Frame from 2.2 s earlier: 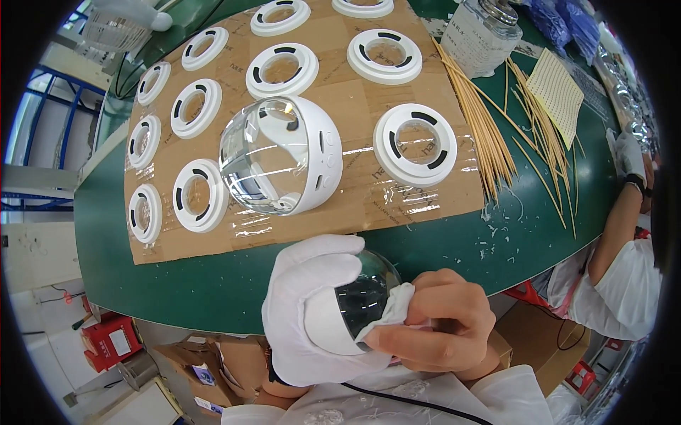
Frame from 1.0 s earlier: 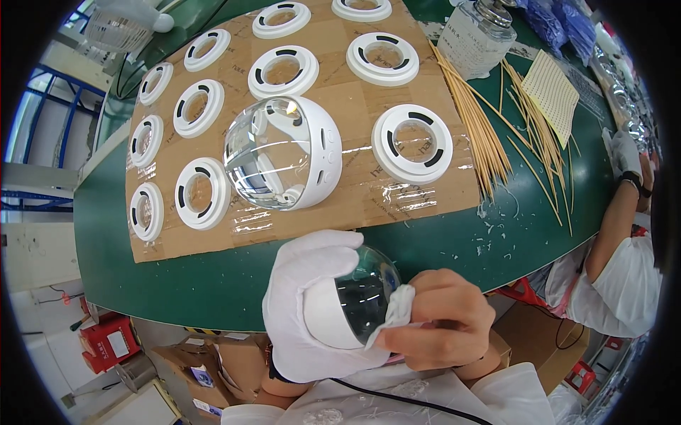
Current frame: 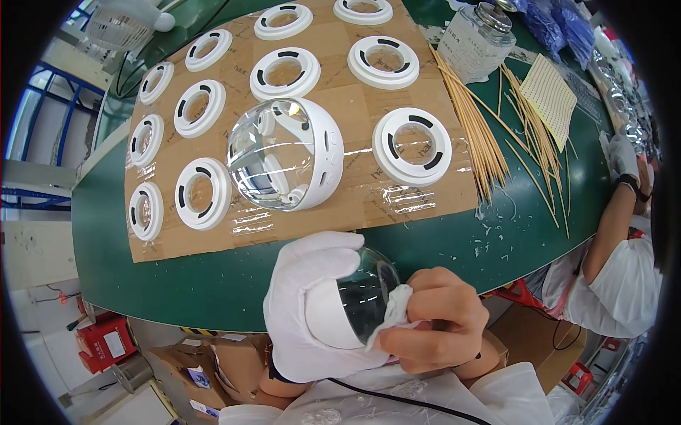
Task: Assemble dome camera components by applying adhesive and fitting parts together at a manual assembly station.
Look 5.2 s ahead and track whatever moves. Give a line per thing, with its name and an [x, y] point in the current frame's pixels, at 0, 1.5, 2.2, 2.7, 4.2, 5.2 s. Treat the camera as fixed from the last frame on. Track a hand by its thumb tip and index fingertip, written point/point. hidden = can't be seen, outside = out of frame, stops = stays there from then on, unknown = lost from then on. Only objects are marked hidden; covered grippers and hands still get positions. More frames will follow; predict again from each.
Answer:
small white camera housing with clear dome: [353, 299] [353, 305] [352, 297] [362, 295] [346, 282] [349, 285]
white wiping cloth: [395, 309] [392, 304] [408, 276] [505, 259] [474, 3] [473, 1]
left hand: [400, 327]/[349, 260] [397, 324]/[347, 265] [393, 327]/[348, 255] [357, 309]/[361, 281] [387, 302]/[330, 243] [387, 306]/[333, 247]
right hand: [385, 327]/[365, 343] [393, 324]/[378, 329] [421, 301]/[412, 288] [567, 218]/[548, 218] [506, 11]/[500, 1] [505, 13]/[500, 5]

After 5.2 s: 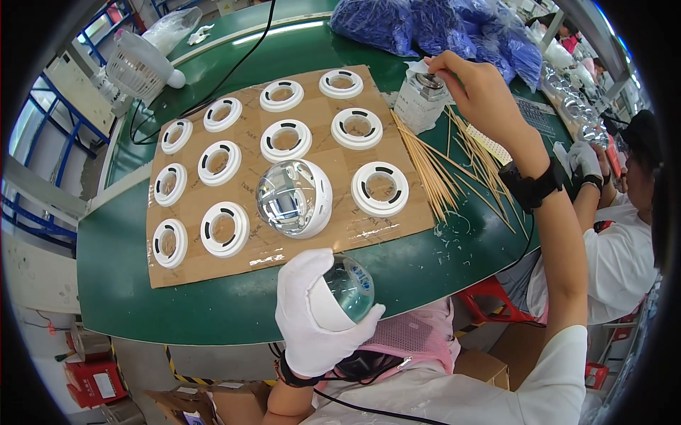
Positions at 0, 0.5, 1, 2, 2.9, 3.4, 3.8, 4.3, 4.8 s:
small white camera housing with clear dome: [342, 292] [342, 292] [342, 294] [342, 294] [329, 300] [338, 296] stops
white wiping cloth: [419, 68] [418, 71] [417, 70] [418, 70] [343, 273] [364, 289] [362, 305] [366, 313] [368, 315]
right hand: [444, 72]/[439, 66] [444, 80]/[442, 76] [442, 79]/[440, 75] [443, 77]/[440, 71] [372, 334]/[364, 312] [367, 308]/[357, 296] [364, 318]/[353, 310] [362, 333]/[352, 328] [370, 331]/[354, 326]

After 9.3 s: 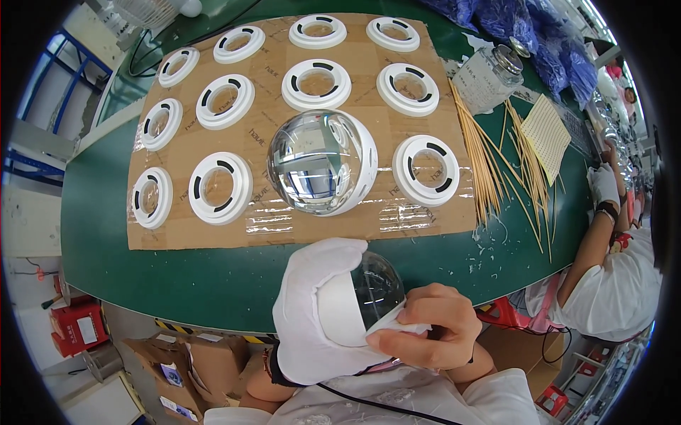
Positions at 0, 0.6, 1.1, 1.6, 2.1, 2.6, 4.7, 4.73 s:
white wiping cloth: [392, 321] [389, 315] [391, 321] [390, 314] [388, 313] [392, 321] [391, 305] [389, 304]
right hand: [375, 340]/[373, 342] [385, 328]/[373, 330] [379, 332]/[372, 338] [382, 329]/[374, 332] [374, 331]/[370, 333] [378, 332]/[372, 338] [396, 312]/[376, 316] [395, 312]/[375, 315]

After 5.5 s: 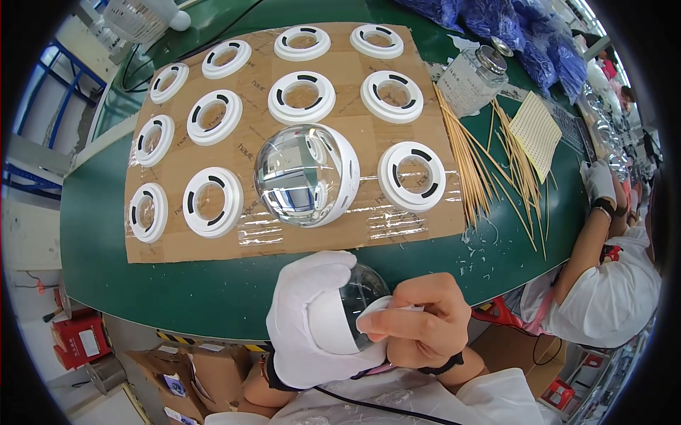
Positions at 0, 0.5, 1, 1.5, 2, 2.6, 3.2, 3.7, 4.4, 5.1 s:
white wiping cloth: [377, 309] [384, 323] [386, 320] [385, 316] [389, 319] [387, 313] [392, 314] [395, 318] stops
left hand: [386, 328]/[341, 271] [389, 335]/[342, 272] [390, 346]/[347, 281] [390, 341]/[343, 280] [389, 334]/[343, 274] [392, 334]/[346, 274] [395, 337]/[350, 281] stops
right hand: [384, 320]/[363, 317] [383, 332]/[368, 343] [388, 328]/[368, 337] [384, 323]/[372, 332] [386, 328]/[375, 337] [380, 328]/[367, 335] [378, 330]/[372, 338] [381, 334]/[375, 342] [382, 341]/[379, 331] [386, 339]/[377, 336]

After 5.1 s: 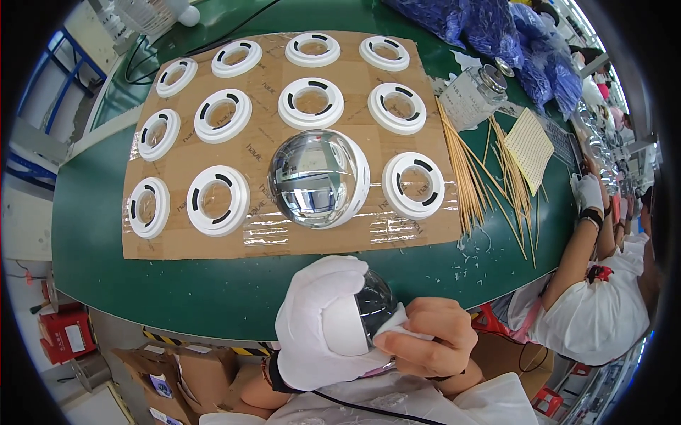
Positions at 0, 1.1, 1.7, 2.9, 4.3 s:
small white camera housing with clear dome: [360, 313] [353, 312] [380, 312] [362, 320] [362, 316]
white wiping cloth: [394, 322] [364, 282] [410, 277] [375, 318] [387, 328]
left hand: [395, 336]/[358, 278] [383, 333]/[350, 273] [408, 329]/[404, 276] [389, 336]/[373, 284] [394, 335]/[371, 281]
right hand: [386, 339]/[380, 335] [375, 287]/[370, 291] [400, 268]/[395, 259] [379, 333]/[369, 330] [374, 353]/[377, 346]

